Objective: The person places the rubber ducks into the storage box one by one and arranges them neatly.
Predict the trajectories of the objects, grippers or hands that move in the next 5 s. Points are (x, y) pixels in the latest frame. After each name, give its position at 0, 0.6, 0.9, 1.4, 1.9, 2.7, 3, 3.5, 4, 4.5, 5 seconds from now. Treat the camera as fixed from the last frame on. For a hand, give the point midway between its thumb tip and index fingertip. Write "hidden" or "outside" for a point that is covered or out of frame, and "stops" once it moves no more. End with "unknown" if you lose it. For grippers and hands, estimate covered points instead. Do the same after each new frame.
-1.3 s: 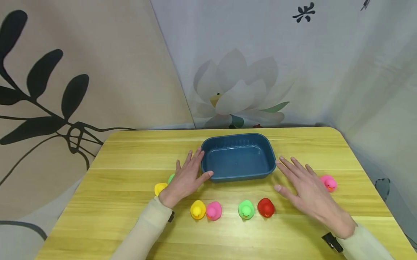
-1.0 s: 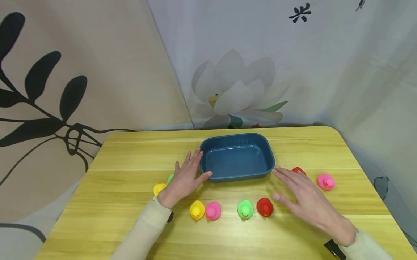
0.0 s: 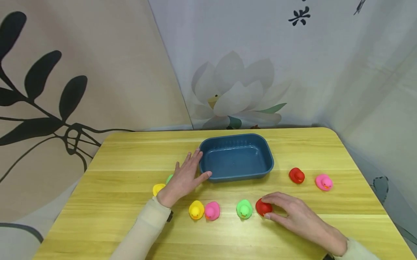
red rubber duck: (263, 207) (263, 207) (263, 205) (259, 193) (251, 185) (234, 161) (228, 153) (219, 148) (214, 150) (212, 152) (213, 154)
right hand: (259, 208) (259, 209) (259, 208) (257, 195) (249, 187) (231, 162) (224, 154) (214, 148) (210, 149) (207, 150) (207, 153)

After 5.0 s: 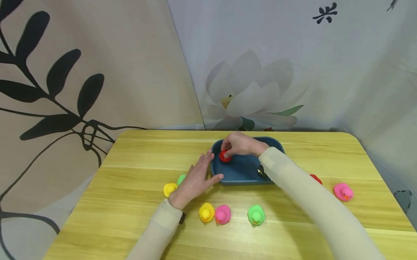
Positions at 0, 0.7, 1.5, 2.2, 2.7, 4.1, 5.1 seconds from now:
right hand: (219, 154) (218, 156) (221, 149) (240, 172) (245, 192) (251, 216) (250, 214)

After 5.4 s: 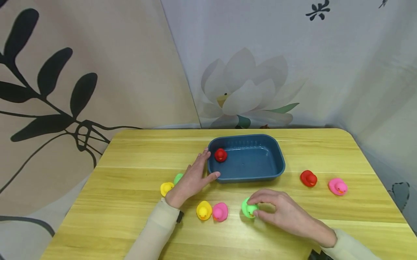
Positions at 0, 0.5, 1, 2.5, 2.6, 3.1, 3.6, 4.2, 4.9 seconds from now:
green rubber duck: (250, 208) (248, 200) (242, 191) (233, 155) stops
right hand: (245, 209) (244, 201) (240, 191) (231, 153) stops

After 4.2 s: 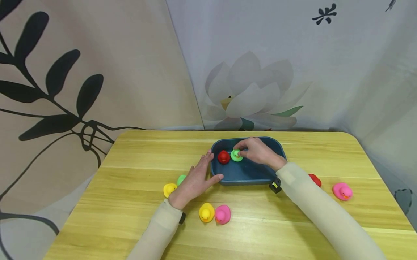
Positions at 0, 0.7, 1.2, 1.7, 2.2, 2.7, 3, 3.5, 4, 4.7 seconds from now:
right hand: (232, 152) (232, 153) (231, 153) (234, 151) (246, 154) (263, 161) (276, 163) (296, 167) (309, 170) (311, 176)

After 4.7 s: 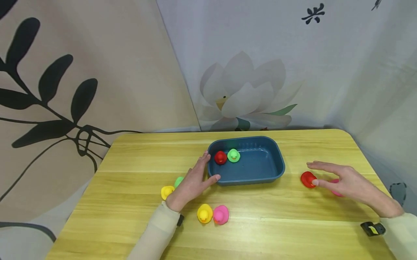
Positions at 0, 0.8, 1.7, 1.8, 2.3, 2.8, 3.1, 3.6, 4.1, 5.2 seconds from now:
red rubber duck: (309, 180) (309, 180) (309, 175) (308, 174) (301, 170) (290, 162) (283, 158) (272, 154) (264, 151) (253, 150)
right hand: (306, 174) (307, 180) (308, 176) (308, 175) (301, 171) (291, 164) (284, 160) (273, 154) (264, 151) (252, 148)

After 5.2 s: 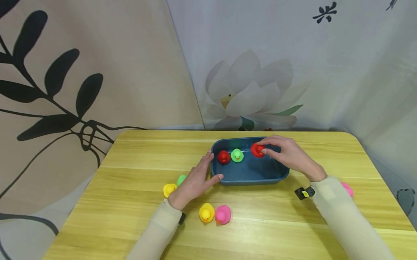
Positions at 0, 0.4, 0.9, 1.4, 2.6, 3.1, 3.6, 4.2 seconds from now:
red rubber duck: (258, 150) (254, 151) (251, 154) stops
right hand: (257, 148) (251, 150) (248, 151) (247, 152) (249, 152) (264, 155) (285, 162) (307, 168)

